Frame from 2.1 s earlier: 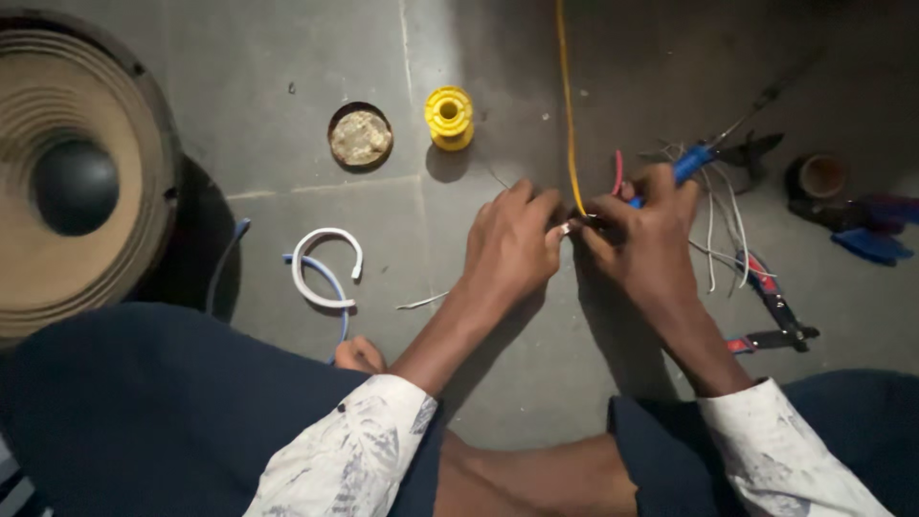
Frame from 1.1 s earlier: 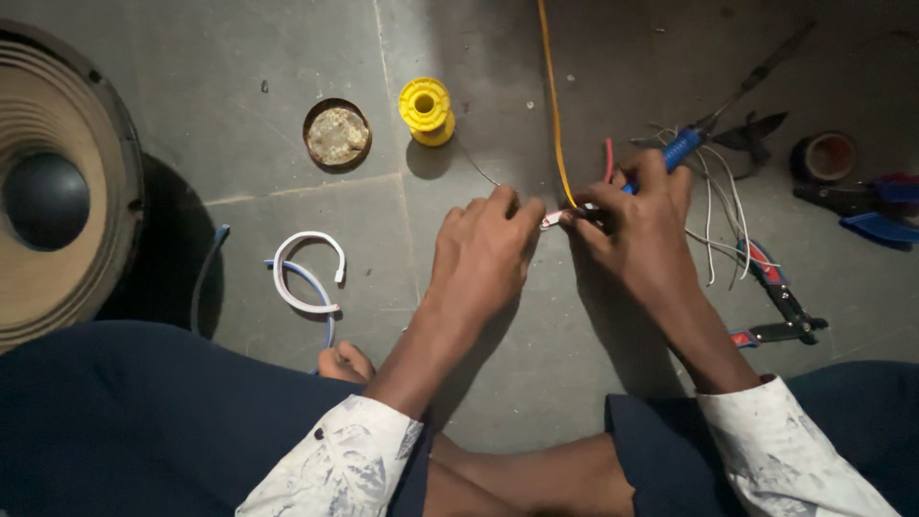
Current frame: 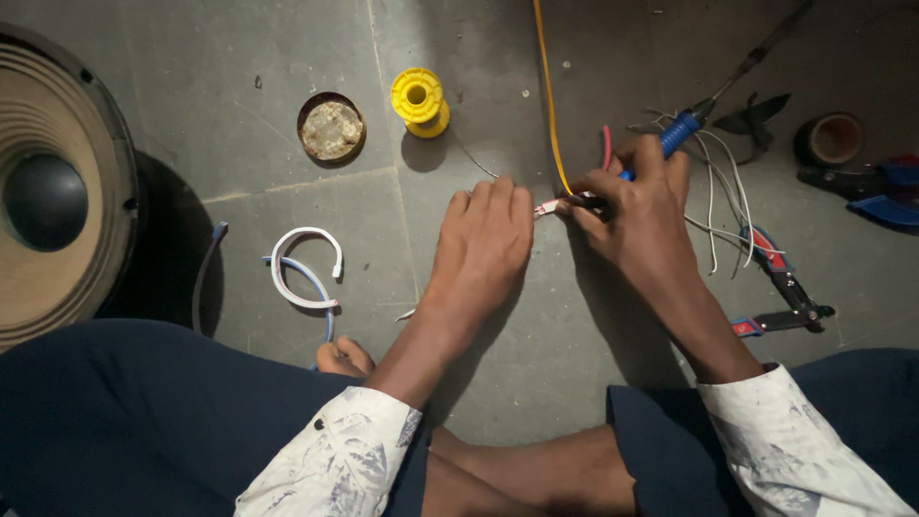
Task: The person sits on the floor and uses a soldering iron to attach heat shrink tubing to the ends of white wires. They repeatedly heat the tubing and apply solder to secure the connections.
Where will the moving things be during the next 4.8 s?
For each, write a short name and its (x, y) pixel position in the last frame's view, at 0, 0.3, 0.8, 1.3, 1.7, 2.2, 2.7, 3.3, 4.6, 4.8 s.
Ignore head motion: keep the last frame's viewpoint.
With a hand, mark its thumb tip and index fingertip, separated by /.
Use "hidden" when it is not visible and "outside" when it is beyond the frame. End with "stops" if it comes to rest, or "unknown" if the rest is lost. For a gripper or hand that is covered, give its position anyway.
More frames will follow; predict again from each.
blue soldering iron: (679, 131) (685, 132) (699, 152) (684, 161) (681, 157) (683, 164) (676, 161) (675, 164) (806, 102) outside
short white and red strip: (550, 207) (555, 210) (568, 216) (564, 230) (565, 226) (567, 225) (562, 228) (561, 229) (546, 246) (556, 258)
thin white wire: (409, 313) (413, 318) (419, 325) (423, 331) (425, 332) (425, 333) (423, 335) (425, 333) (417, 369) (431, 372)
left hand: (516, 224)/(518, 215) (521, 225)/(523, 218) (550, 234)/(544, 226) (557, 237)/(545, 226) (562, 234)/(548, 227) (557, 239)/(546, 228) (555, 239)/(545, 231) (557, 241)/(544, 231) (508, 260)/(504, 261) (509, 282)/(513, 273)
right hand: (572, 215)/(580, 182) (579, 219)/(583, 186) (593, 227)/(594, 198) (574, 245)/(580, 217) (580, 240)/(587, 217) (574, 236)/(580, 210) (576, 243)/(580, 217) (574, 242)/(578, 216) (813, 20)/(799, 34) outside

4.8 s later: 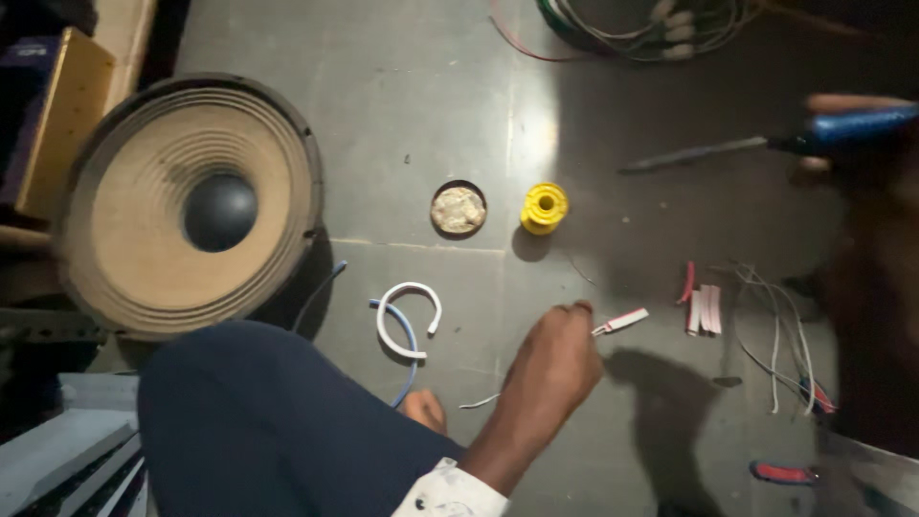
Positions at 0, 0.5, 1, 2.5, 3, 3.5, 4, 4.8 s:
blue soldering iron: (840, 129) (536, 170) (526, 190) (704, 317) (702, 331) (765, 361) (661, 413) (614, 413)
short white and red strip: (626, 320) hidden hidden (606, 383) (606, 394) (614, 402) (608, 397) (568, 394)
thin white wire: (488, 401) (521, 408) (528, 426) (445, 445) (444, 456) (443, 464) (445, 440) (543, 392)
left hand: (578, 333)/(583, 326) (630, 333)/(622, 314) (640, 356)/(636, 333) (550, 374)/(551, 373) (554, 387)/(551, 385) (565, 395)/(561, 395) (566, 387)/(559, 382) (526, 388)/(538, 368)
right hand: (842, 109)/(828, 118) (544, 121)/(572, 128) (536, 142)/(563, 148) (773, 290)/(767, 291) (769, 305)/(763, 302) (836, 317)/(832, 315) (631, 384)/(658, 379) (579, 387)/(623, 397)

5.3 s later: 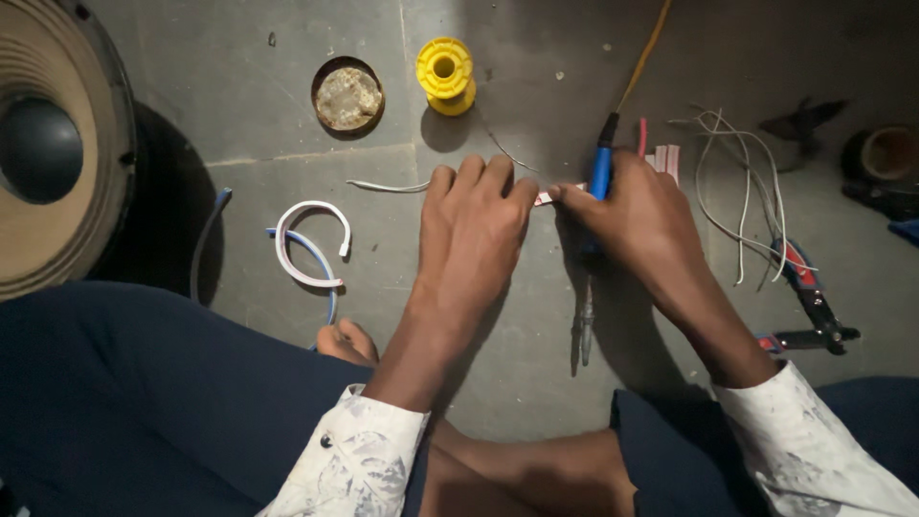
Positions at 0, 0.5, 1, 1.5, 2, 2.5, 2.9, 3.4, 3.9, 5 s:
blue soldering iron: (595, 213) (584, 200) (583, 197) (584, 193) (608, 187) (724, 87) (678, 87) (656, 90) (650, 88) (665, 77)
short white and red strip: (553, 195) (542, 180) (536, 179) (538, 175) (553, 170) (594, 151) stops
thin white wire: (414, 188) (409, 177) (406, 176) (402, 180) (411, 179) (430, 179) (439, 178) (437, 179) stops
left hand: (517, 205)/(526, 192) (503, 192)/(514, 174) (506, 186)/(509, 176) (502, 187)/(509, 175) (521, 180)/(526, 167) (534, 196)/(548, 163) (540, 186)/(554, 161) (545, 166)/(556, 150) (547, 166)/(557, 148) (548, 155)/(554, 145)
right hand: (558, 188)/(602, 192) (546, 177)/(591, 189) (544, 175)/(588, 190) (549, 170)/(589, 179) (571, 164)/(610, 173) outside/(789, 32) (751, 29)/(748, 7) (718, 34)/(718, 16) (710, 32)/(712, 13) (732, 21)/outside

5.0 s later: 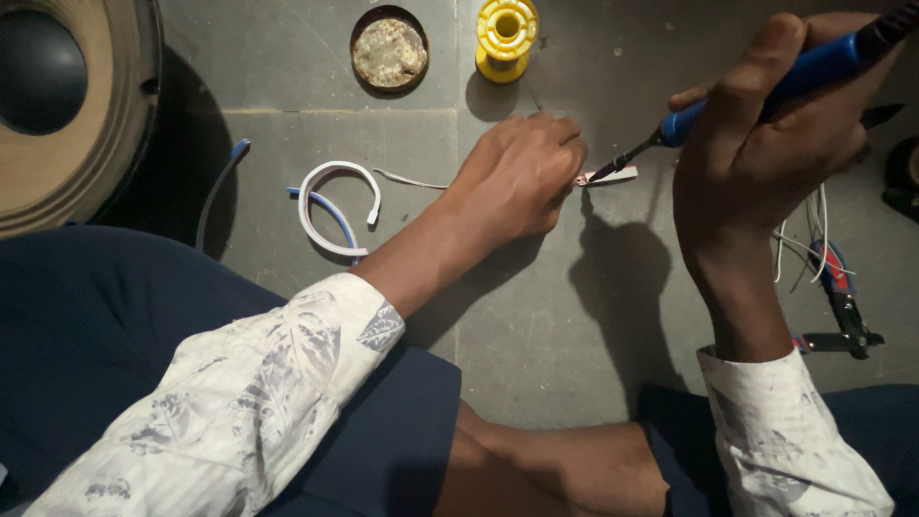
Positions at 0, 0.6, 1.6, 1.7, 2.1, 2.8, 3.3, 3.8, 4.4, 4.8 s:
blue soldering iron: (689, 122) (738, 112) (881, 31) (872, 25) (769, 31) (697, 41) (693, 43) outside outside outside
short white and red strip: (609, 175) (609, 175) (572, 165) (572, 154) (698, 109) (697, 107) (702, 121) (578, 106) outside outside
thin white wire: (435, 185) (436, 187) (379, 150) (407, 182) (655, 146) (576, 179) (583, 183) (526, 140) outside outside
short white and red strip: (702, 104) (702, 104) (702, 104) (702, 104) (702, 104) (702, 104) (702, 104) (702, 104) (702, 104) (673, 64)
left hand: (554, 177)/(562, 168) (547, 181)/(564, 159) (519, 170)/(528, 149) (550, 165)/(552, 153) (613, 174)/(623, 136) (625, 160)/(618, 147) (619, 177)/(617, 192) (562, 119)/(563, 123) (613, 106)/(594, 108) (604, 91)/(590, 91)
right hand: (768, 78)/(769, 43) (840, 55)/(826, 51) outside outside (860, 21)/(799, 68) (734, 76)/(717, 106) (741, 80)/(722, 109) outside outside outside

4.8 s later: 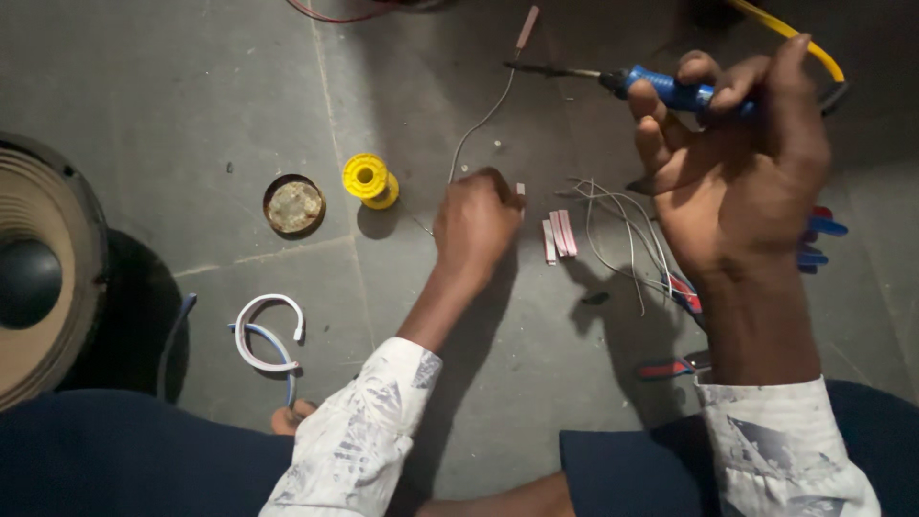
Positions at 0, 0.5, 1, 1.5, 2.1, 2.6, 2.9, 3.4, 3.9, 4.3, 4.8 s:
blue soldering iron: (661, 88) (656, 85) (674, 80) (661, 80) (667, 79) (658, 88) (601, 167) (593, 196) (590, 200) (644, 140) (693, 192)
short white and red strip: (520, 191) (525, 185) (518, 203) (510, 223) stops
thin white wire: (650, 224) (650, 224) (650, 224) (650, 224) (629, 234) (550, 335) (432, 342) (454, 372) (453, 378) (458, 361) (469, 375)
left hand: (515, 194)/(505, 195) (514, 196)/(512, 178) (517, 193)/(515, 180) (588, 202)/(557, 187) (596, 241)/(602, 216) (550, 322)/(531, 311) (446, 280)/(439, 274) (479, 299)/(472, 293) (480, 304)/(472, 299) (477, 280)/(477, 275) (487, 285)/(487, 275)
right hand: (810, 62)/(733, 130) (809, 57)/(726, 123) (834, 51)/(745, 115) (830, 44)/(740, 104) (831, 47)/(741, 107) (820, 67)/(733, 123) (704, 98)/(664, 167) (672, 122)/(654, 180) (666, 132)/(647, 185) (740, 101)/(713, 137) (796, 163)/(745, 181)

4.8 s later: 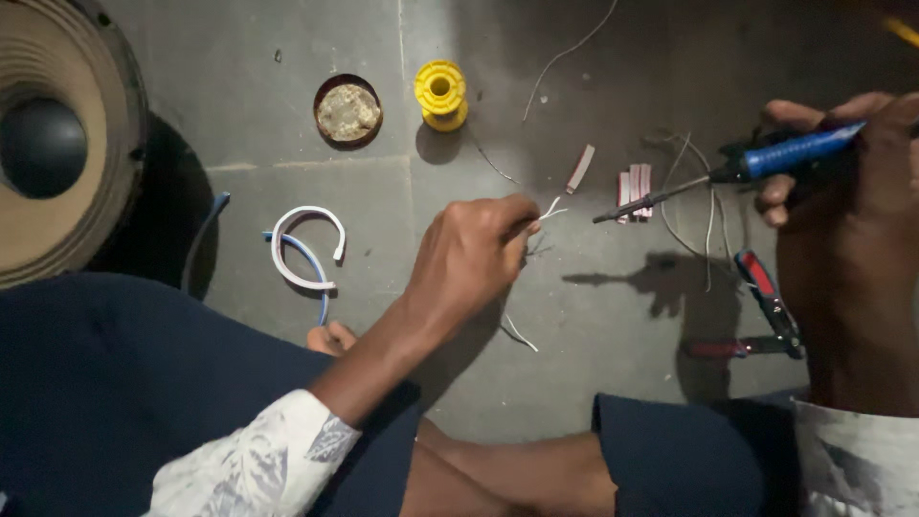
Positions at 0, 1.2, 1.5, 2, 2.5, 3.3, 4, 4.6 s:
blue soldering iron: (773, 159) (741, 163) (742, 162) (747, 162) (746, 166) (736, 164) (701, 170) (690, 169)
left hand: (527, 229)/(528, 218) (554, 234)/(556, 219) (550, 236)/(560, 209) (561, 239)/(562, 212) (560, 237)/(567, 198) (563, 227)/(576, 189) (563, 231)/(575, 201) (559, 232)/(575, 200)
right hand: (905, 141)/(836, 155) (849, 161)/(804, 154) (854, 162)/(796, 156) (869, 150)/(801, 153) (863, 160)/(804, 160) (844, 158)/(785, 154) (783, 158)/(761, 145) (763, 155)/(752, 144)

